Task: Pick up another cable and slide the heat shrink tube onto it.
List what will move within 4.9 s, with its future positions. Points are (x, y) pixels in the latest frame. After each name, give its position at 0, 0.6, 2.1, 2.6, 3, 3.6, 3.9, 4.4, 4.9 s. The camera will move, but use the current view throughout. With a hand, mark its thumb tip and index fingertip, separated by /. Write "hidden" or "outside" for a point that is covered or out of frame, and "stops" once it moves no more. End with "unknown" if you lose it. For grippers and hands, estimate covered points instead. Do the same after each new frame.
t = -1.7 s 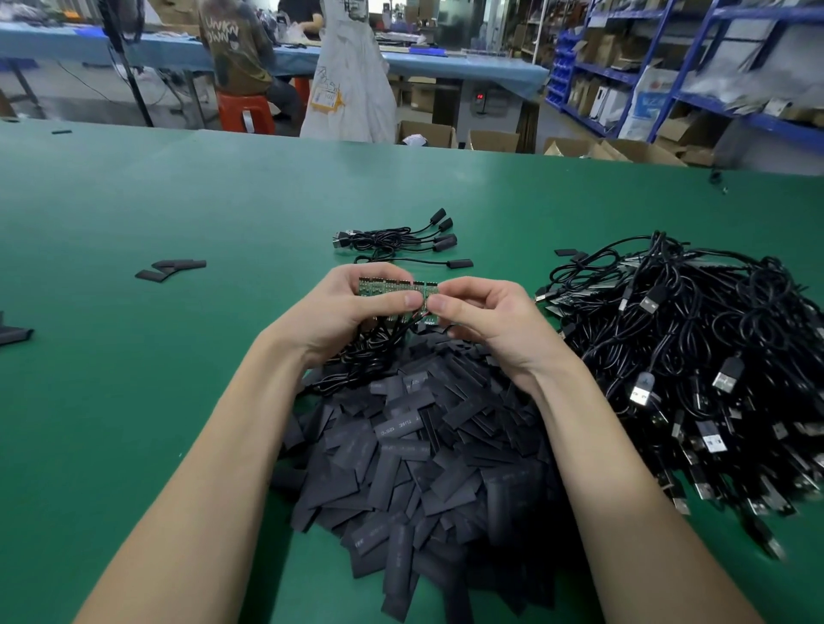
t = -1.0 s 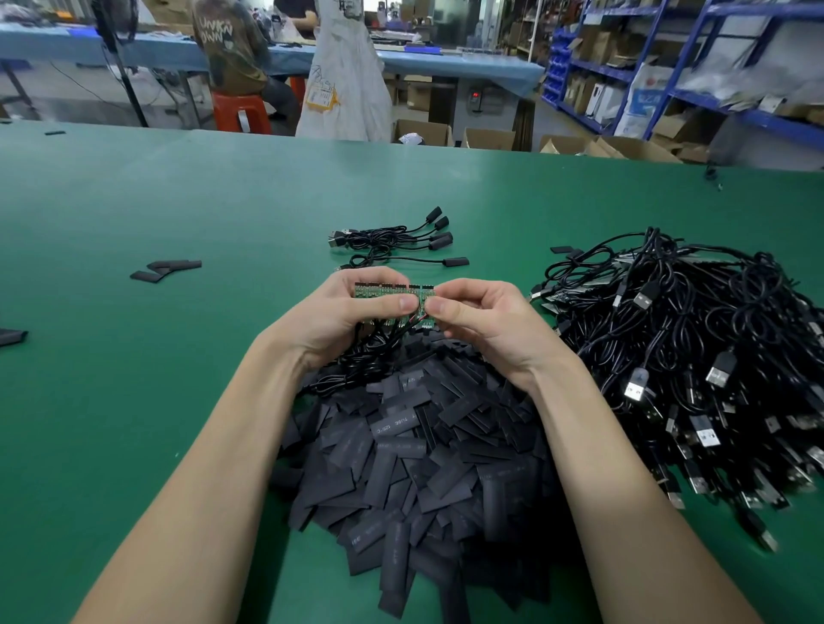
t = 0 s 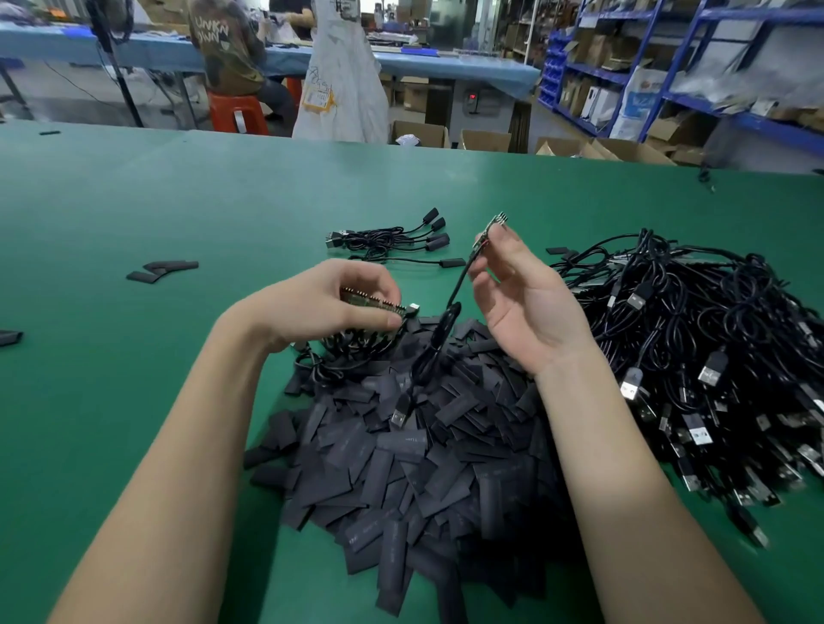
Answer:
circuit board strip with bundled black cables: (360, 329) (356, 378) stops
black USB cable with small circuit board: (443, 324) (424, 330) (401, 341) (401, 340) (399, 340) (399, 341) (398, 341) (404, 339) (410, 334)
left hand: (402, 326)/(393, 316) (448, 279)/(445, 277) (444, 299)/(438, 290) (445, 301)/(441, 295) (446, 301)/(442, 295) (446, 309)/(441, 298) (445, 307)/(441, 298) (452, 293)/(447, 285) (454, 278)/(448, 275)
right hand: (486, 236)/(487, 235) (458, 253)/(461, 258) (480, 268)/(475, 256) (483, 269)/(482, 253) (478, 269)/(477, 255) (481, 277)/(478, 262) (475, 281)/(472, 264) (470, 275)/(466, 262) (480, 259)/(475, 254)

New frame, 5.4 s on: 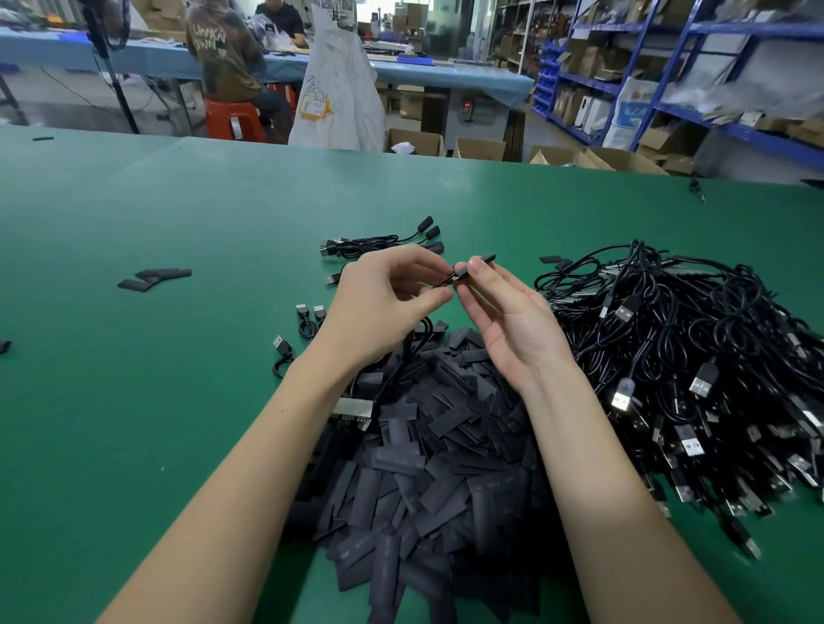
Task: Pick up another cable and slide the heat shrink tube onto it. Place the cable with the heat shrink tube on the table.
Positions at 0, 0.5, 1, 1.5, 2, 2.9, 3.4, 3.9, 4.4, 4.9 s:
black USB cable with small circuit board: hidden hidden hidden hidden hidden hidden (442, 319) hidden (396, 258) (404, 262)
black heat shrink tube: (475, 266) (468, 267) (470, 270) (469, 269) (470, 266) (463, 263) (490, 253) (499, 216) (433, 265) (436, 262)
left hand: (449, 293)/(449, 278) (443, 290)/(442, 284) (442, 293)/(445, 286) (442, 291)/(445, 286) (445, 289)/(446, 283) (445, 283)/(442, 283) (448, 294)/(448, 302) (440, 263)/(438, 263) (382, 262)/(392, 247) (395, 275)/(387, 274)
right hand: (470, 266)/(469, 262) (463, 268)/(463, 264) (462, 271)/(461, 268) (461, 273)/(460, 269) (462, 269)/(462, 262) (456, 263)/(468, 240) (484, 251)/(510, 222) (531, 245)/(520, 244) (508, 267)/(494, 267) (491, 275)/(477, 275)

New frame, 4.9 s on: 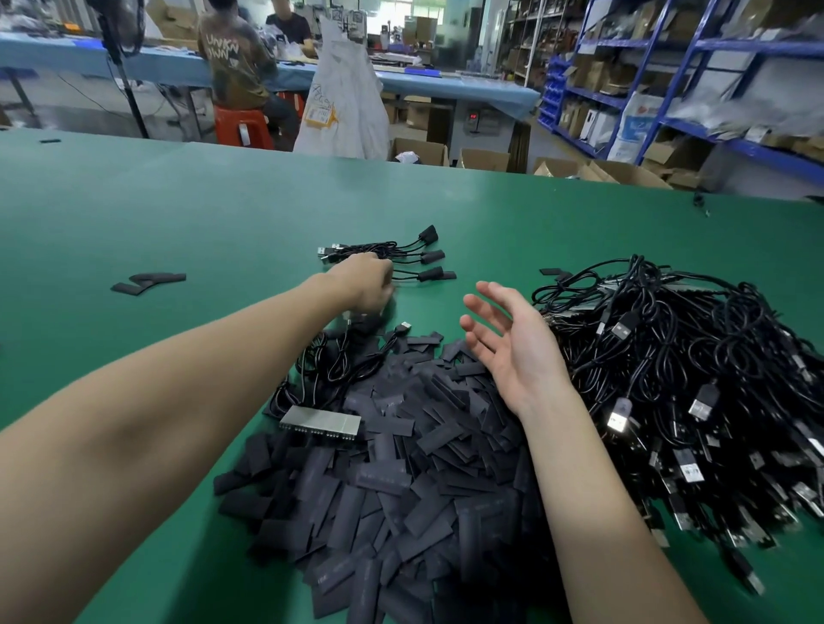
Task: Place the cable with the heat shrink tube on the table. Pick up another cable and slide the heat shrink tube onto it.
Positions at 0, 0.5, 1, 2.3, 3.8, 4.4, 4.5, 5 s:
circuit board strip with bundled black cables: (326, 390) (326, 390) (326, 390) (362, 330) (298, 428) stops
black USB cable with small circuit board: (390, 274) (357, 260) stops
black USB cable with small circuit board: hidden hidden hidden (389, 334) (380, 255) (404, 299) stops
black heat shrink tube: hidden hidden hidden hidden hidden (458, 336) (466, 316) (465, 294)
left hand: (391, 285)/(383, 283) (396, 289)/(389, 291) (384, 306)/(388, 316) (390, 306)/(394, 300) (394, 236)/(401, 229) (423, 304)/(427, 301) (429, 305)/(433, 301) (431, 304)/(435, 299)
right hand: (486, 287)/(472, 287) (483, 291)/(470, 290) (436, 323)/(429, 319) (397, 316)/(403, 307) (477, 327)/(465, 320) (458, 339)/(452, 328) (467, 312)/(459, 297) (461, 307)/(463, 291)

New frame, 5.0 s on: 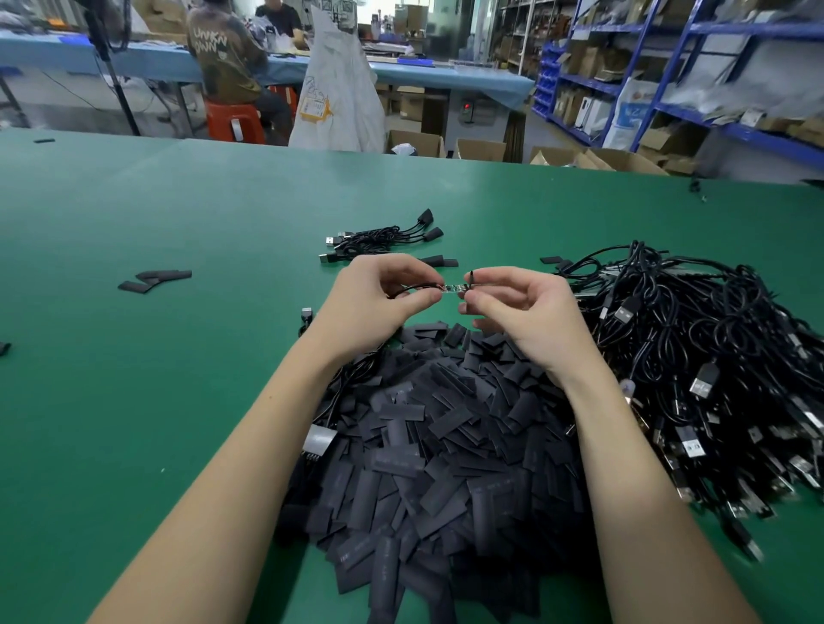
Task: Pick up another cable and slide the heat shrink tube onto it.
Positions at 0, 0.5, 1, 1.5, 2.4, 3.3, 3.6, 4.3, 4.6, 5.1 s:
black heat shrink tube: (470, 283) (490, 263) (485, 263) (477, 265) (473, 266) (466, 263) (465, 263) (468, 264) (470, 262) (499, 258)
left hand: (437, 293)/(441, 288) (442, 286)/(443, 281) (444, 284)/(447, 275) (456, 285)/(441, 276) (451, 284)/(450, 274) (445, 286)/(444, 282) (444, 286)/(444, 283) (446, 286)/(445, 285) (450, 286)/(445, 278) (418, 289)/(424, 282)
right hand: (467, 296)/(469, 279) (492, 269)/(488, 256) (484, 268)/(482, 257) (476, 268)/(474, 254) (468, 268)/(467, 260) (463, 264)/(478, 240) (463, 265)/(475, 243) (460, 267)/(475, 242) (465, 264)/(481, 239) (518, 252)/(519, 246)

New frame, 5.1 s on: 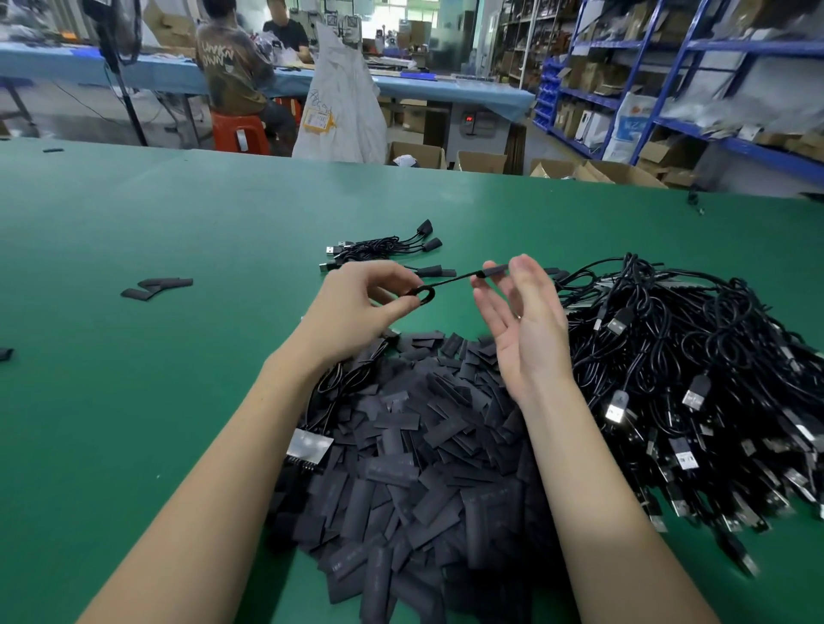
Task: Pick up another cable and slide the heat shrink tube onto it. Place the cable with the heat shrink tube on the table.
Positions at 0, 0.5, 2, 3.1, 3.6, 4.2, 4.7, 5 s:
circuit board strip with bundled black cables: (324, 413) (324, 413) (324, 413) (368, 323) (364, 327) (366, 325) (372, 327) (374, 328)
black USB cable with small circuit board: (420, 293) (391, 265) (379, 278) stops
black heat shrink tube: (494, 270) (437, 270) (438, 278) stops
left hand: (414, 300)/(420, 293) (387, 260)/(396, 254) (372, 308)/(370, 316) (393, 303)/(391, 304) (383, 308)/(387, 305) (386, 300)/(394, 295) (395, 311)/(399, 302) (397, 312)/(402, 303)
right hand: (513, 264)/(514, 258) (499, 295)/(494, 294) (334, 452)/(313, 410) (394, 315)/(400, 305) (395, 317)/(395, 310) (392, 307)/(398, 300) (403, 317)/(401, 309) (404, 317)/(402, 311)

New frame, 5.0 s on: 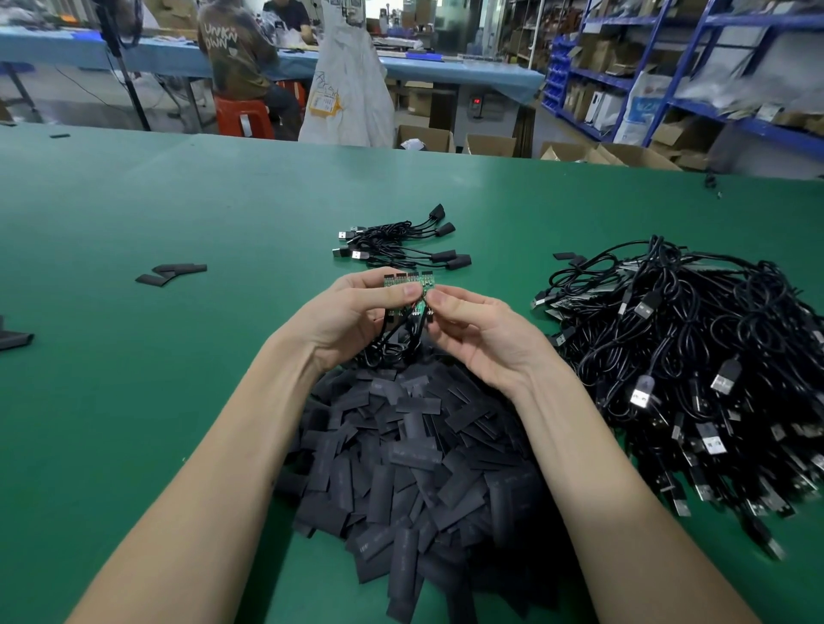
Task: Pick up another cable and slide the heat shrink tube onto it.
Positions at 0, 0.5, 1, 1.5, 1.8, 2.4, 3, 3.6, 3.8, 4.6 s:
circuit board strip with bundled black cables: (400, 311) (352, 299) (351, 406) stops
black USB cable with small circuit board: (420, 323) (434, 318) (437, 303) (411, 302) (380, 255) (396, 287) (405, 299) (409, 304) (410, 304) (421, 299)
black heat shrink tube: hidden hidden hidden hidden hidden (438, 322) (487, 288) (494, 279) (492, 281) (484, 285)
black USB cable with small circuit board: (411, 313) (368, 312) (381, 411) stops
left hand: (418, 296)/(423, 287) (373, 279)/(373, 271) (416, 399)/(440, 374) (439, 267)/(435, 254) (396, 249)/(401, 241) (414, 287)/(419, 279) (433, 302)/(432, 294) (444, 308)/(439, 300) (445, 310)/(439, 300) (455, 307)/(455, 296)
right hand: (427, 301)/(424, 295) (471, 252)/(468, 250) (486, 245)/(493, 248) (455, 251)/(452, 252) (454, 308)/(447, 307) (434, 330)/(433, 322) (470, 300)/(482, 283) (487, 283)/(498, 272) (481, 284)/(494, 273) (476, 286)/(483, 275)

